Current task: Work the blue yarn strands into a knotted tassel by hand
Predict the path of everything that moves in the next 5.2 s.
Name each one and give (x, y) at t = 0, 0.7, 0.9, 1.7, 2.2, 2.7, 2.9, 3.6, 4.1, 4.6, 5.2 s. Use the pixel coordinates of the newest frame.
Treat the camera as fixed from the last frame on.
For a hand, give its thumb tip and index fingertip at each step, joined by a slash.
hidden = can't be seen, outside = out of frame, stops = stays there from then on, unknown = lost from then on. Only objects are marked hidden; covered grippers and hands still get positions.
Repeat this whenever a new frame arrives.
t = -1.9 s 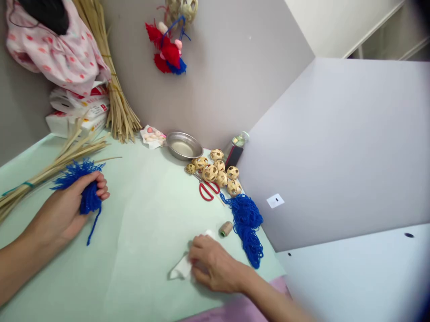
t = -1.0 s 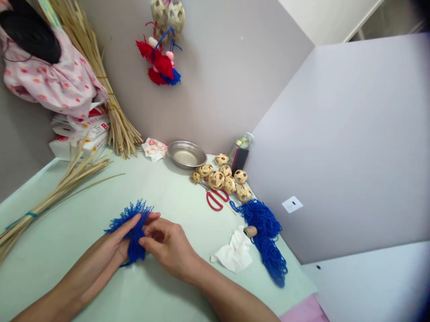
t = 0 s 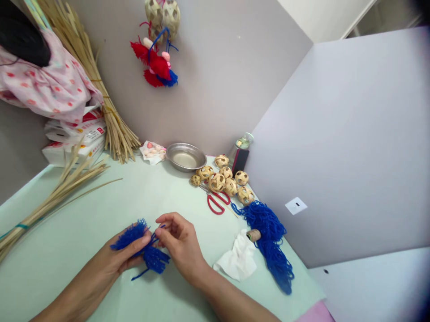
blue yarn tassel: (142, 245) (134, 252) (135, 251) (135, 251) (137, 250) (138, 253) (138, 250) (137, 253) (135, 248) (138, 245) (139, 250)
left hand: (153, 234)/(151, 231) (153, 240)/(152, 234) (151, 238)/(150, 234) (154, 237)/(151, 236) (153, 239)/(149, 237) (154, 242)/(150, 243) (153, 240)/(151, 238) (152, 242)/(149, 238) (147, 234)/(144, 230) (151, 234)/(146, 228) (154, 240)/(153, 239)
right hand: (149, 233)/(155, 224) (150, 228)/(157, 249) (149, 228)/(156, 243) (144, 234)/(155, 247) (144, 238)/(151, 237) (146, 230)/(156, 242) (147, 234)/(155, 247) (138, 251)/(150, 244) (149, 249)/(153, 243) (146, 238)/(156, 234) (140, 243)/(154, 242)

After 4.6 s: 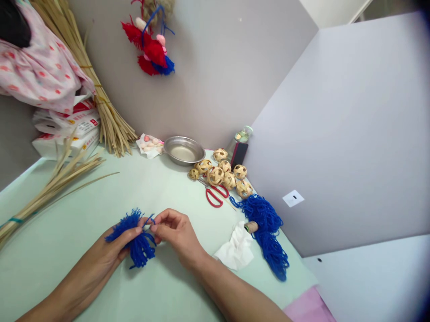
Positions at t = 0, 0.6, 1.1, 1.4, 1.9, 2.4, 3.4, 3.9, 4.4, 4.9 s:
blue yarn tassel: (136, 237) (137, 242) (138, 240) (138, 242) (139, 242) (137, 239) (138, 237) (135, 241) (132, 246) (138, 241)
left hand: (149, 227)/(144, 221) (152, 233)/(151, 231) (152, 231)/(151, 229) (150, 233)/(148, 232) (151, 234)/(148, 232) (149, 228)/(146, 228) (149, 229)/(147, 223) (153, 234)/(149, 236) (139, 217)/(136, 244) (154, 233)/(151, 234)
right hand: (144, 231)/(154, 227) (138, 235)/(152, 234) (141, 231)/(151, 231) (139, 239)/(151, 233) (151, 237)/(152, 235) (153, 237)/(153, 234) (153, 215)/(151, 238) (143, 228)/(149, 236) (142, 229)/(151, 231) (146, 228)/(155, 222)

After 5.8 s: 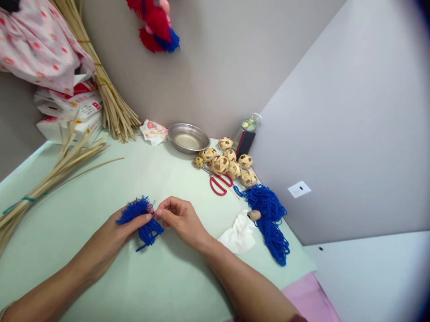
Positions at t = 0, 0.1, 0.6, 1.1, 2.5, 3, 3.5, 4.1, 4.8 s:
right hand: (147, 212)/(159, 214) (150, 213)/(158, 213) (157, 219)/(158, 215) (149, 218)/(158, 215) (154, 224)/(157, 220) (150, 219)/(156, 218) (153, 223)/(156, 217) stops

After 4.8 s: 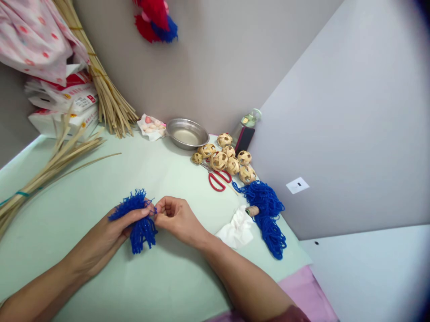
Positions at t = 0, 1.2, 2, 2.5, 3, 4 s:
blue yarn tassel: (138, 218) (134, 211) (131, 207) (138, 215) (139, 218) (140, 212)
left hand: (154, 209)/(149, 203) (147, 197)/(145, 200) (145, 199)/(139, 194) (155, 207)/(150, 207) (154, 210)/(150, 212) (152, 207)/(149, 205)
right hand: (152, 220)/(157, 215) (149, 213)/(153, 213) (144, 218)/(152, 213) (147, 203)/(157, 215) (147, 215)/(153, 210) (149, 214)/(155, 210)

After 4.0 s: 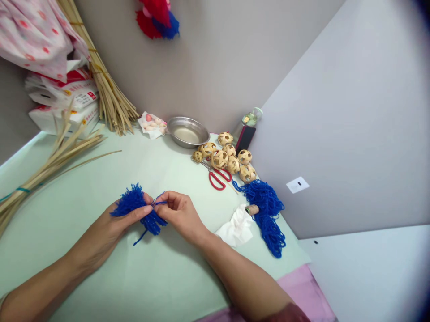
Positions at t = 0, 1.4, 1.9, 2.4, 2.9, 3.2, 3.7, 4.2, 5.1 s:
left hand: (153, 204)/(149, 203) (155, 207)/(150, 202) (154, 202)/(148, 197) (157, 212)/(150, 208) (149, 197)/(147, 194) (154, 203)/(151, 199) (149, 198)/(145, 197) (158, 208)/(154, 202) (145, 193)/(141, 184)
right hand: (149, 211)/(155, 207) (150, 196)/(158, 210) (147, 202)/(155, 206) (151, 213)/(154, 209) (151, 213)/(156, 210) (153, 210)/(156, 208) (154, 213)/(157, 211) (148, 203)/(156, 204) (139, 215)/(152, 206)

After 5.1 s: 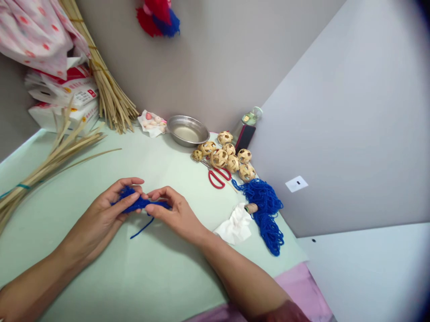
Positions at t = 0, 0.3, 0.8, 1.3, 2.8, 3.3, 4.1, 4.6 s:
blue yarn tassel: (141, 203) (143, 203) (150, 203) (125, 197) (150, 206) (145, 213) (140, 215) (150, 219)
left hand: (145, 190)/(141, 182) (136, 189)/(134, 184) (152, 206)/(152, 213) (137, 188)/(131, 196) (154, 199)/(150, 205) (150, 193)/(146, 202) (149, 194)/(145, 198) (156, 204)/(152, 210)
right hand: (139, 212)/(152, 203) (140, 207)/(156, 203) (154, 191)/(157, 202) (141, 203)/(153, 207) (142, 207)/(156, 195) (137, 214)/(151, 200) (138, 213)/(149, 212) (146, 200)/(160, 211)

